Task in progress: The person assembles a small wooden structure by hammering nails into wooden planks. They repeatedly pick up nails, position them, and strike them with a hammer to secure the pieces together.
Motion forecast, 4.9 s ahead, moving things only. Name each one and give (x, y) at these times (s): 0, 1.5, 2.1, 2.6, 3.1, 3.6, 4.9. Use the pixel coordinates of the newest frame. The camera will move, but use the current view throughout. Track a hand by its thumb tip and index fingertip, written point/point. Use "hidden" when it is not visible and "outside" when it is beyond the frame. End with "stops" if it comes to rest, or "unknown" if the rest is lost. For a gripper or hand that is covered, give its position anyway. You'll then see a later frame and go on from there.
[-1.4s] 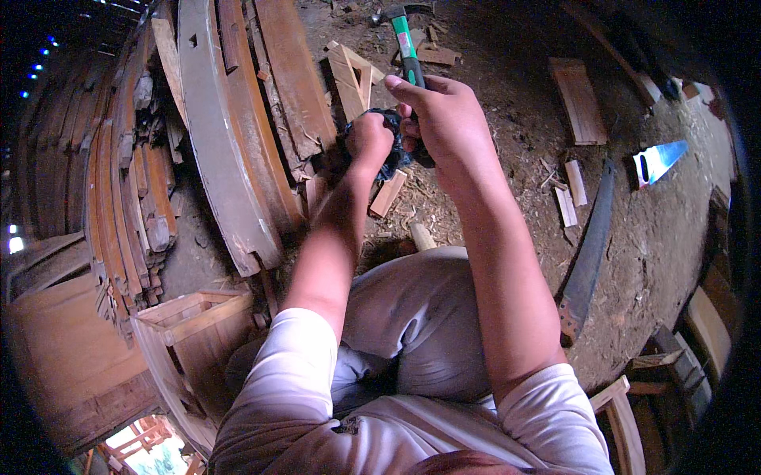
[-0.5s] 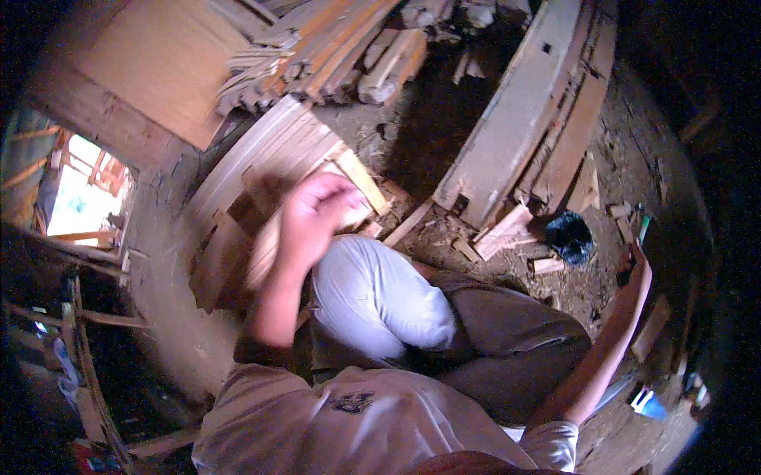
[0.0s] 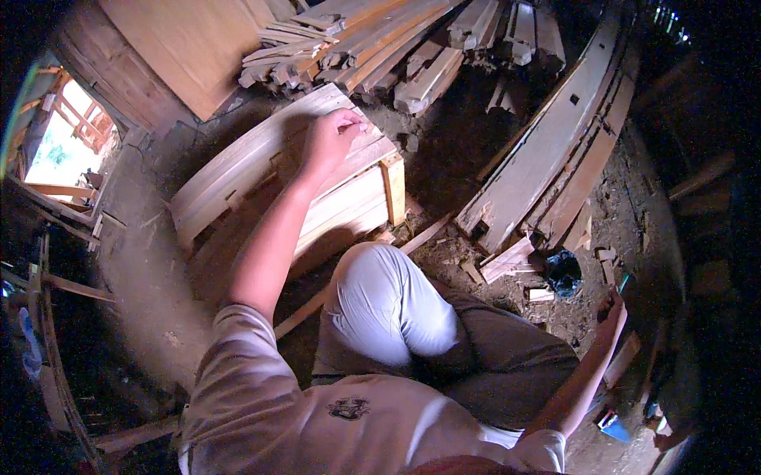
claw hammer with green and black handle: (622, 289) (585, 238) (593, 244) (537, 205) (409, 132) (406, 117) (405, 111)
small metal nail: (360, 126) (340, 125) (352, 128) (360, 127) (371, 127) stops
left hand: (363, 127)/(361, 125) (346, 125)/(340, 121) (350, 126)/(349, 123) (360, 128)/(357, 128) (374, 131)/(373, 128) stops
right hand: (615, 289)/(612, 296) (578, 259)/(573, 271) (585, 260)/(580, 276) (537, 251)/(534, 239) (435, 168)/(430, 137) (433, 164)/(427, 134) (433, 170)/(424, 140)

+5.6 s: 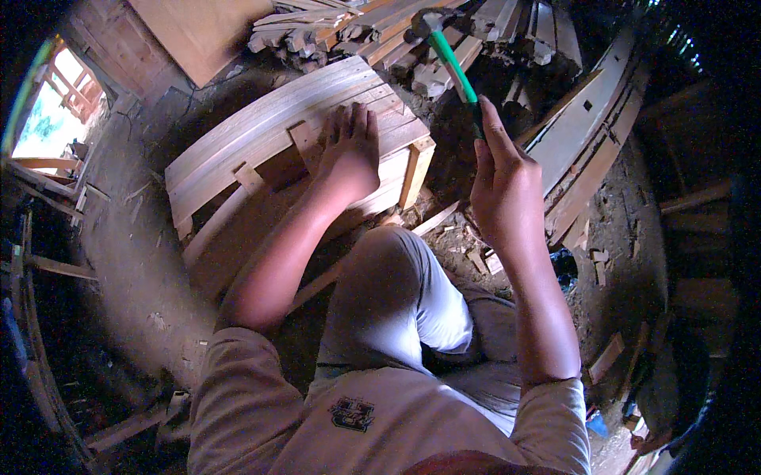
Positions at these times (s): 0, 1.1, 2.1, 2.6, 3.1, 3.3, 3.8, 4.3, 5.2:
claw hammer with green and black handle: (459, 77) (491, 51) (445, 131) (467, 98) (467, 87) (551, 65) (592, 135) (602, 278) (623, 280)
left hand: (360, 158)/(368, 111) (368, 149)/(367, 111) (373, 150)/(376, 112) (372, 149)/(372, 112) (368, 149)/(372, 109) (375, 148)/(372, 112) (368, 156)/(372, 113) (516, 207)/(534, 194) (543, 260)/(541, 259)
right hand: (482, 147)/(482, 105) (502, 133)/(507, 85) (479, 174)/(472, 138) (495, 156)/(492, 118) (493, 157)/(495, 114) (501, 142)/(513, 100) (591, 205)/(600, 169) (595, 273)/(590, 276) (618, 279)/(612, 281)

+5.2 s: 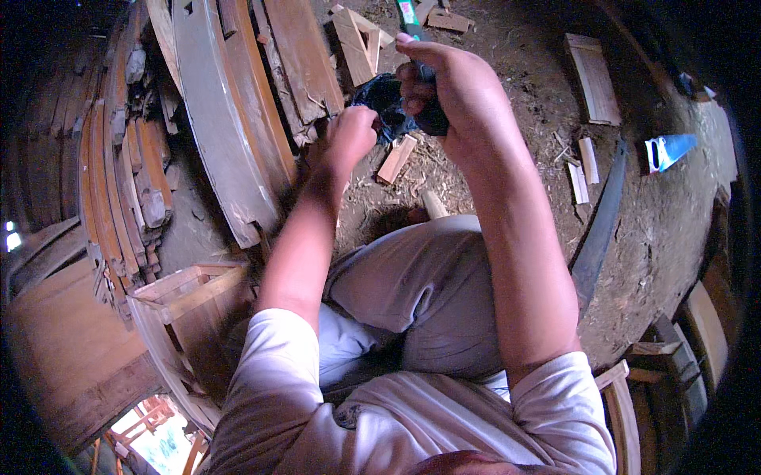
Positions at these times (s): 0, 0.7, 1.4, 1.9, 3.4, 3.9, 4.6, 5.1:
claw hammer with green and black handle: (411, 26) (436, 24) (450, 27) (435, 32) (140, 327) (139, 321) (144, 326) (128, 324)
small metal nail: hidden (180, 293) (152, 315) stops
left hand: (371, 121)/(372, 120) (196, 287)/(190, 265) (156, 304)/(155, 299) (155, 304)/(154, 299) (156, 303)/(157, 298) stops
right hand: (400, 41)/(402, 56) (438, 46)/(439, 55) (455, 36)/(454, 40) (445, 40)/(452, 53) (163, 334)/(140, 318) (171, 331)/(147, 316) (169, 330)/(140, 320) (165, 337)/(135, 323)

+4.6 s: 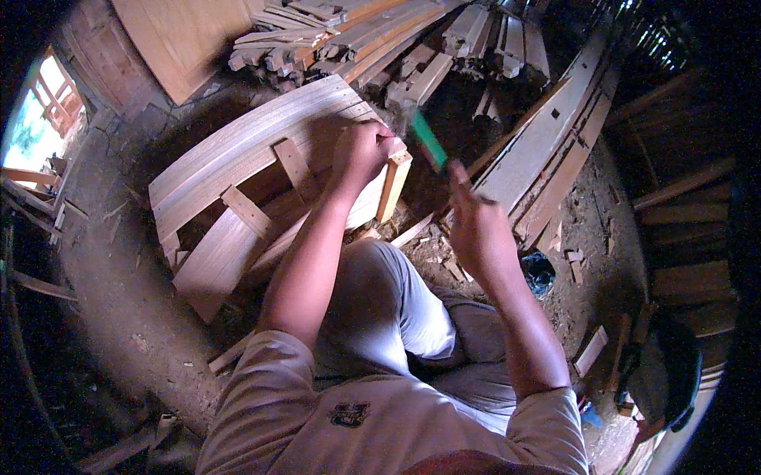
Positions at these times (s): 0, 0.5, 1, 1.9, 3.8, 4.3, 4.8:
claw hammer with green and black handle: (433, 148) (453, 135) (436, 158) (450, 115) (438, 146) (452, 129) (475, 130)
left hand: (390, 136)/(386, 137) (390, 141)/(385, 139) (371, 170)/(360, 122) (370, 161)/(358, 125) (374, 160)/(362, 127) stops
right hand: (461, 196)/(460, 156) (470, 198)/(474, 158) (458, 208)/(458, 174) (467, 186)/(473, 140) (463, 215)/(462, 167) (462, 201)/(468, 155) (464, 200)/(464, 158)

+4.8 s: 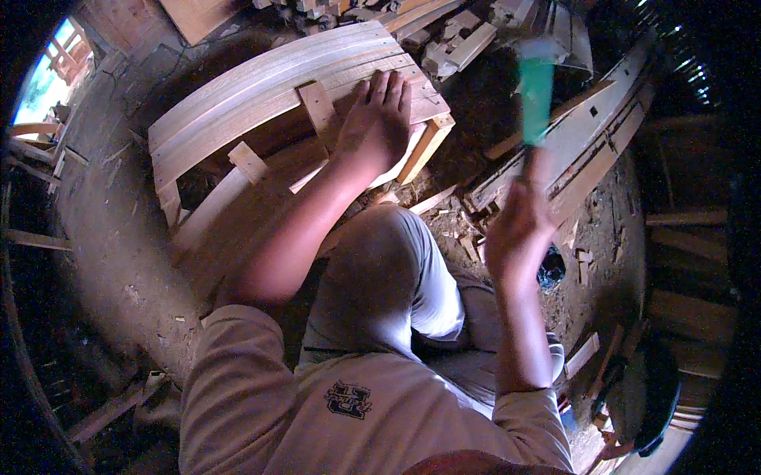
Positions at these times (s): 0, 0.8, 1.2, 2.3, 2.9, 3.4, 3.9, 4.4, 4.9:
claw hammer with green and black handle: (534, 113) (469, 137) (468, 132) (601, 285) (606, 274) (602, 279) (603, 277) (601, 274) (607, 251)
small metal nail: hidden hidden hidden hidden hidden (527, 244) (531, 245) (564, 254) (562, 270)
left hand: (414, 124)/(403, 83) (414, 122)/(404, 80) (414, 121)/(404, 83) (543, 245)/(543, 244) (530, 248)/(532, 246) (525, 243)/(524, 240) (531, 247)/(529, 245) (564, 256)/(565, 255) (559, 268)/(561, 269)
right hand: (509, 184)/(517, 140) (498, 187)/(503, 149) (484, 196)/(485, 164) (596, 280)/(591, 284) (599, 269)/(590, 280) (596, 272)/(588, 282) (597, 272)/(588, 281) (592, 271)/(585, 280) (582, 272)/(584, 265)

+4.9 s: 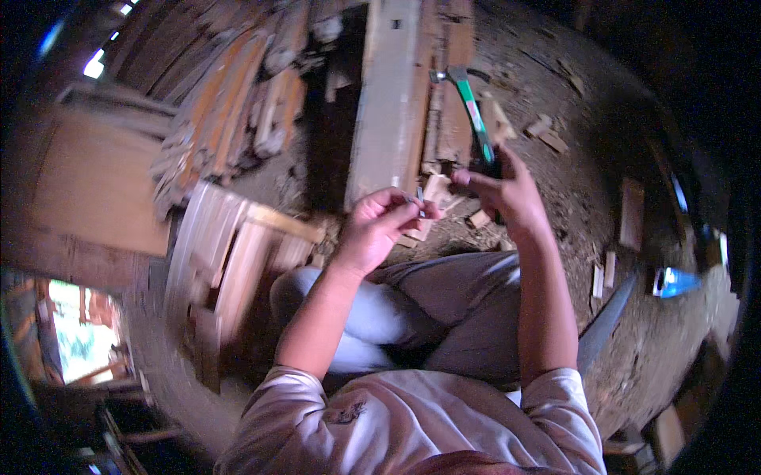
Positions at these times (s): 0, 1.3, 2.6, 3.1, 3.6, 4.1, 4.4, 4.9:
claw hammer with green and black handle: (476, 121) (313, 232) (219, 339) (263, 355) (330, 354) (346, 362) (339, 370) (339, 370)
small wooden plank panel with cross batten: (207, 347) (207, 347) (207, 347) (207, 347) (207, 347) (207, 347) (207, 347) (276, 321)
left hand: (412, 207)/(417, 205) (223, 349)/(230, 337) (254, 400)/(263, 405) (304, 381)/(319, 385) (294, 382)/(313, 397) (290, 367)/(289, 368) (335, 362)/(327, 352) (340, 351)/(335, 343)
right hand: (459, 177)/(474, 160) (364, 269)/(366, 239) (260, 396)/(243, 367) (295, 401)/(285, 372) (355, 374)/(355, 362) (372, 356)/(376, 342) (284, 291)/(280, 281) (293, 271)/(299, 258)

